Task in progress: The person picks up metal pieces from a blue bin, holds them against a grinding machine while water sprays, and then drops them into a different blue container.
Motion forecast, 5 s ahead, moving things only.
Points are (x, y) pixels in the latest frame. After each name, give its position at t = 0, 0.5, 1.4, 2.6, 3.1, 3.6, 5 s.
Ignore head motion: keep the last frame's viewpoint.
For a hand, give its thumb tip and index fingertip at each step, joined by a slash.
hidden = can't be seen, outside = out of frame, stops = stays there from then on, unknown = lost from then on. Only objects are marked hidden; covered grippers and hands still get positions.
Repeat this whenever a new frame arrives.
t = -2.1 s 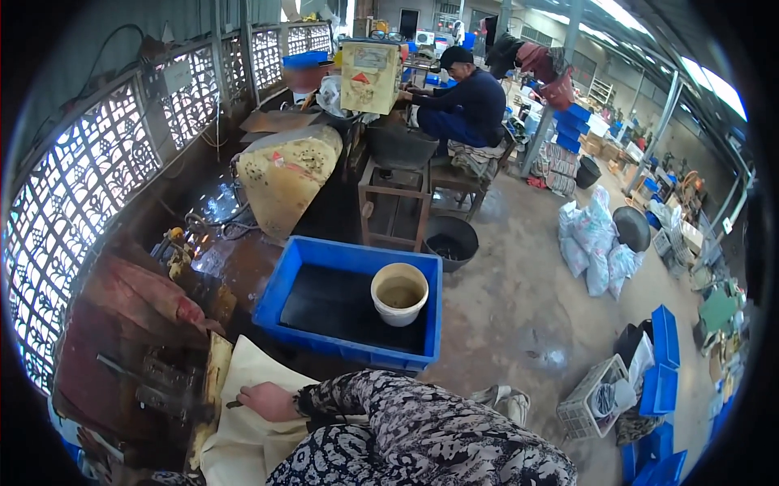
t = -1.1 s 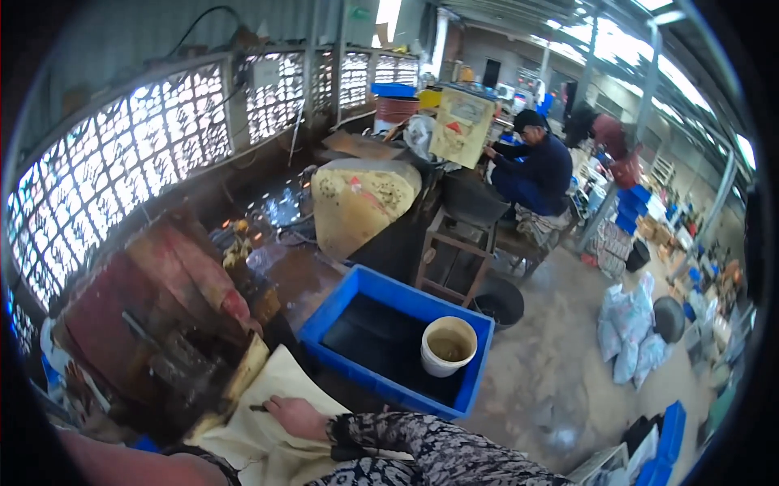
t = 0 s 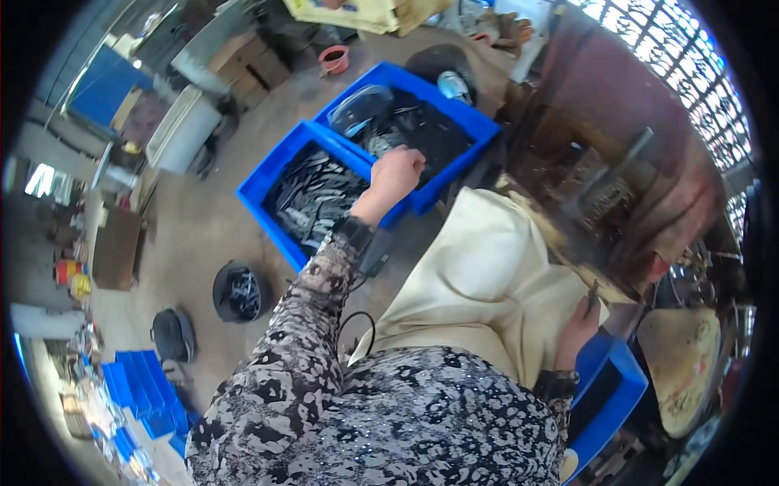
flat dark metal blade: hidden hidden hidden (546, 136) (633, 99) (649, 114) (644, 106)
left hand: (421, 166)/(422, 165) (399, 161)/(403, 159) (351, 195)/(354, 191) (531, 156)/(543, 138) (614, 110)/(627, 114) (642, 139)/(643, 123) (638, 123)/(635, 111)

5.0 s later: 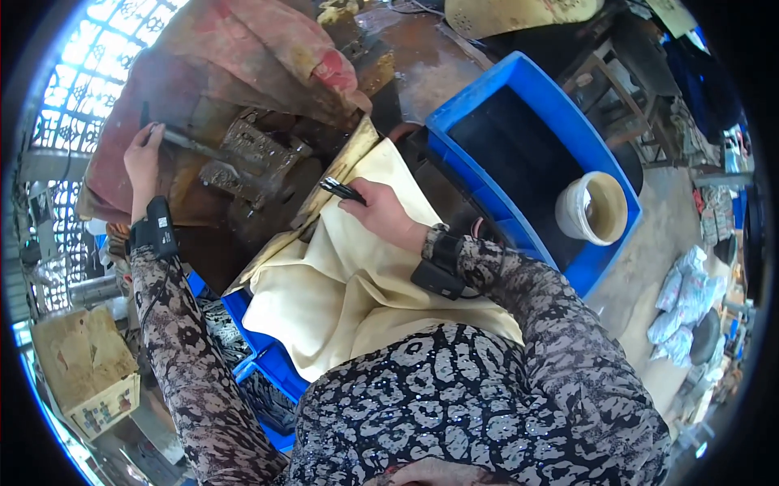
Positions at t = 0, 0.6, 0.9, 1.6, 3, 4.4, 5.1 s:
bunch of dark metal blades: (342, 191) (334, 195) (334, 193) (351, 189) (449, 119) (415, 160) hidden
flat dark metal blade: hidden hidden hidden hidden (447, 130) (429, 130) (429, 130)
right hand: (342, 206)/(348, 197) (339, 208)/(346, 203) (337, 208)/(343, 204) (351, 201)/(356, 197) (448, 109)/(452, 103) (422, 160)/(420, 155) (304, 118)/(306, 116)

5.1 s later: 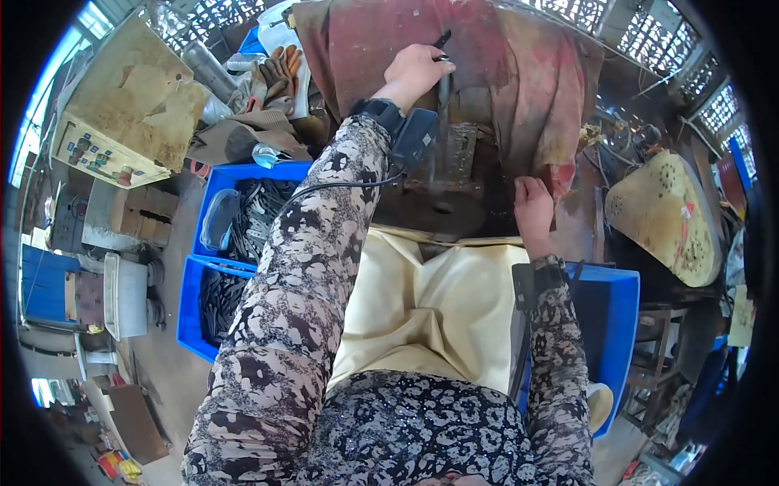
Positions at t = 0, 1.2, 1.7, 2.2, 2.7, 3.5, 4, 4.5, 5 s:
bunch of dark metal blades: hidden hidden hidden hidden hidden (532, 178) (521, 181) stops
hinged metal clamp with lever handle: (443, 136) (446, 139) (441, 207) (443, 214) stops
flat dark metal blade: (441, 43) (442, 66) (451, 249) hidden hidden (426, 166) (428, 182) (431, 187) (447, 185)
flat dark metal blade: hidden hidden (418, 193) (418, 193) (415, 186) (531, 177) hidden hidden hidden
left hand: (450, 67)/(440, 57) (454, 105)/(445, 90) (442, 281)/(446, 266) (393, 217)/(407, 191) (391, 186)/(390, 190) (401, 184)/(417, 155) (405, 184)/(428, 177) (408, 189)/(429, 184) (421, 244)/(450, 227)

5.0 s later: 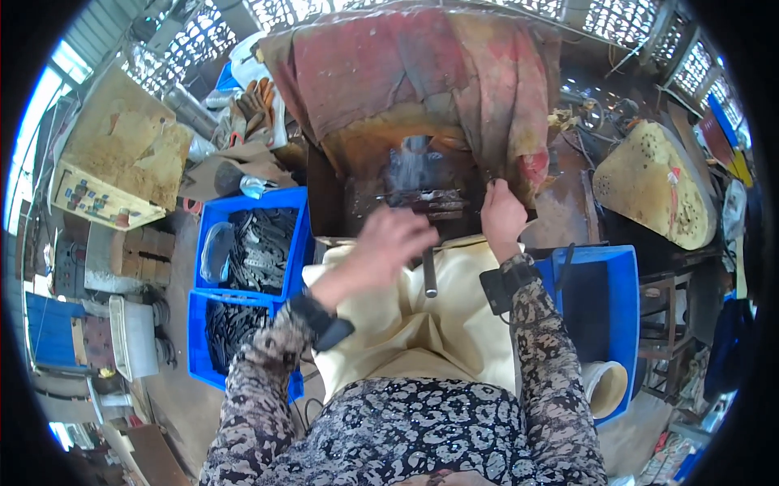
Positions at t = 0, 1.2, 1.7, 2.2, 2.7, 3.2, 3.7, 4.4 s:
hinged metal clamp with lever handle: (427, 222) (419, 147) (409, 149) stops
left hand: (403, 255)/(428, 235) (407, 90)/(396, 72) (314, 209)/(316, 197) (242, 324)/(245, 323) (261, 338)/(252, 328) (257, 334)/(257, 328) (227, 316)/(228, 316) (231, 317)/(232, 318)
right hand: (490, 184)/(495, 188) (485, 188)/(491, 191) (487, 188)/(492, 193) (496, 174)/(503, 168) (500, 172)/(507, 166) (501, 173)/(509, 167) (499, 173)/(508, 166) (489, 182)/(497, 182)

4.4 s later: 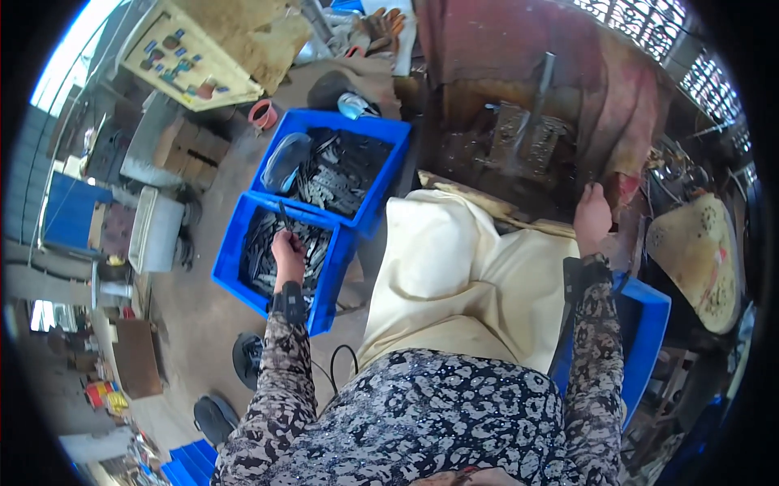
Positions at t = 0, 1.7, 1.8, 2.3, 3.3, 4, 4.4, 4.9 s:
flat dark metal blade: (285, 219) (484, 152) stops
left hand: (288, 228)/(288, 230) (471, 161)/(470, 155) stops

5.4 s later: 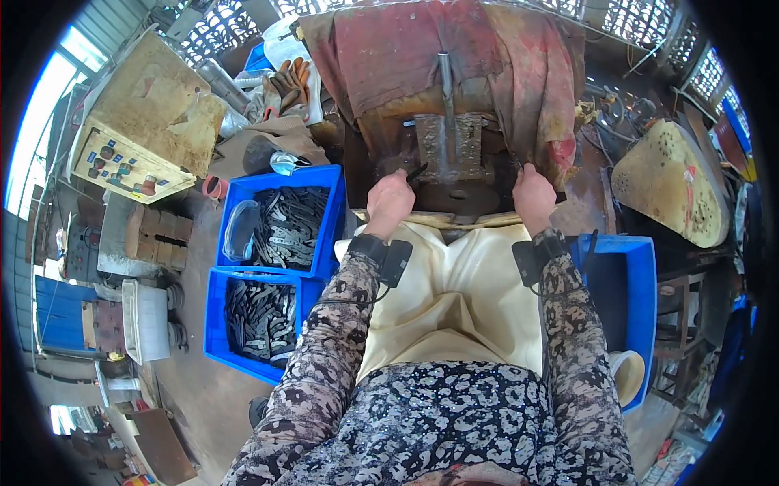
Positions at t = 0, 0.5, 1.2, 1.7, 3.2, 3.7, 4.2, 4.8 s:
bunch of dark metal blades: (519, 163) (499, 62) (429, 40) (429, 40) (449, 175) (442, 250) (501, 183) (519, 155)
hinged metal clamp with lever handle: (449, 128) (449, 128) (453, 125) (452, 127) (430, 177) (456, 199) stops
flat dark metal blade: hidden hidden hidden hidden hidden (443, 176) (439, 143) (523, 148)
flat dark metal blade: (416, 171) (414, 173) (421, 171) (424, 173) (397, 140) (412, 144) (426, 147) (443, 160)
left hand: (403, 183)/(403, 180) (402, 189)/(404, 185) (410, 190)/(412, 185) (410, 192)/(412, 186) (393, 171)/(402, 156) (409, 182)/(411, 182) (423, 173)/(418, 178) (427, 184)/(440, 155)
right hand: (521, 172)/(525, 177) (494, 66)/(505, 72) (428, 45)/(442, 45) (428, 44)/(443, 45) (453, 177)/(459, 171) (456, 254)/(455, 245) (495, 168)/(483, 170) (512, 154)/(506, 151)

